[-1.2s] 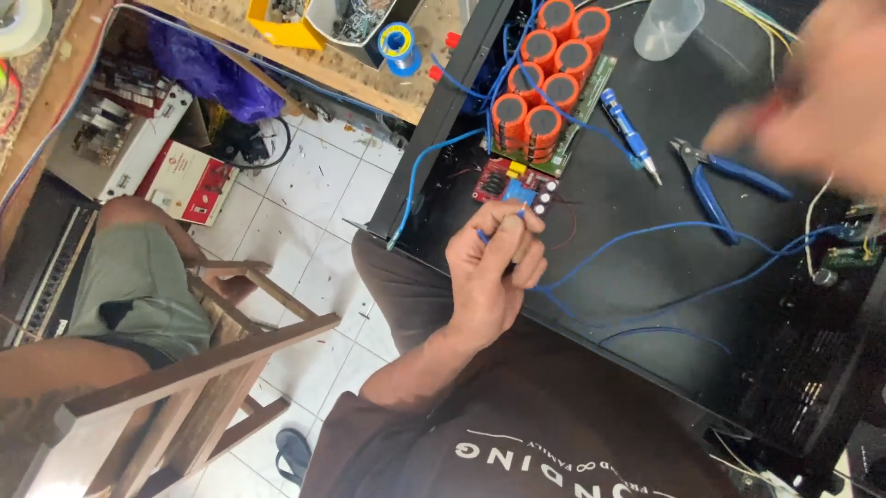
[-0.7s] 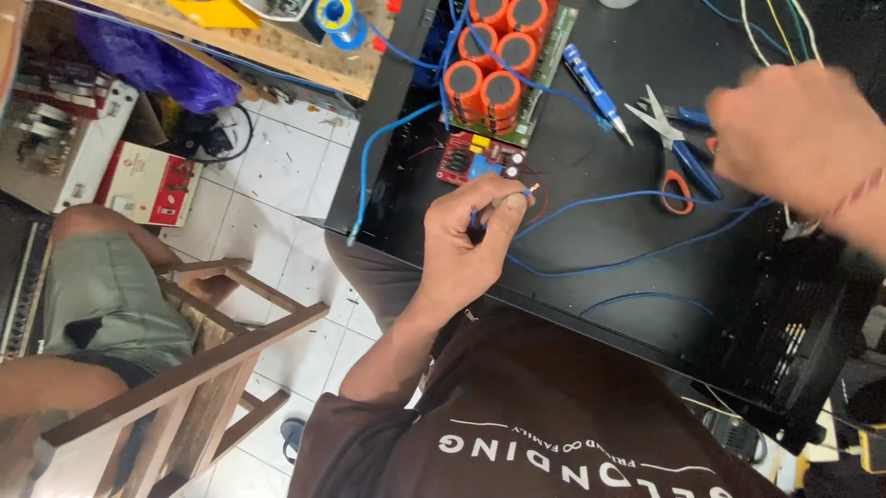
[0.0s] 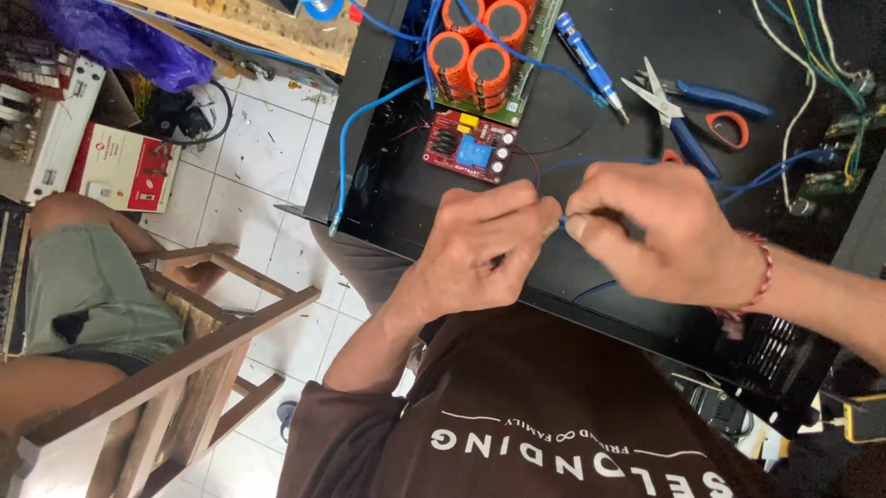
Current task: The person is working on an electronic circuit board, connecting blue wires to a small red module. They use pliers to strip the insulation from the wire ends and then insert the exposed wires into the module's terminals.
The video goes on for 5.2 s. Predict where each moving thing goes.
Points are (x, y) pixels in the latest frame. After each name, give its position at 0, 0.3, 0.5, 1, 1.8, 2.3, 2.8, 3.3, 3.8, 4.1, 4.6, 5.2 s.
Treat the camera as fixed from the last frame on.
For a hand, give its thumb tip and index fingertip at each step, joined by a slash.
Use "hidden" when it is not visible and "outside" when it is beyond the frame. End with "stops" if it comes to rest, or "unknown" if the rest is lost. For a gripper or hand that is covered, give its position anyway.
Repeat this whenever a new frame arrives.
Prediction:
pair of long blue wires: (561, 221) (572, 218) (564, 217) (590, 226) (597, 220) (592, 215) (599, 194) (582, 240) (610, 219) (614, 212) (612, 221) (607, 217)
left hand: (525, 207)/(554, 228) (533, 200)/(550, 215) (538, 199)/(555, 207) (565, 213)/(582, 228) (571, 202)/(590, 217) (577, 200)/(589, 207) (553, 189)/(590, 161) (583, 205)/(566, 242) (561, 205)/(601, 204) (579, 196)/(599, 198) (577, 202)/(609, 206) (581, 197)/(598, 200)
right hand: (575, 213)/(590, 229) (617, 194)/(596, 192) (583, 219)/(587, 203) (609, 218)/(614, 237) (619, 219)/(616, 210) (606, 226)/(620, 186) (651, 190)/(651, 194) (600, 167)/(586, 187) (620, 215)/(637, 244) (670, 214)/(651, 191) (643, 205)/(638, 212) (642, 218)/(647, 202)

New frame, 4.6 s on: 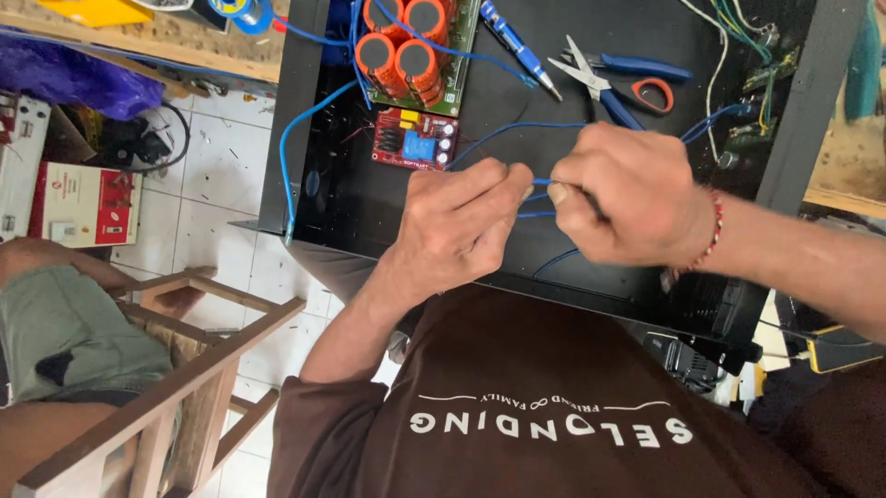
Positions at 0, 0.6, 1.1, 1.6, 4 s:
pair of long blue wires: (539, 194) (531, 191) (538, 191) (529, 188) (636, 151)
left hand: (503, 180)/(531, 181) (506, 175)/(521, 176) (496, 177)/(527, 181) (502, 172)/(517, 176) outside
right hand: (565, 175)/(563, 182) (560, 188)/(564, 172) (560, 179)/(572, 196) (559, 164)/(550, 162) (677, 30)/(673, 52)

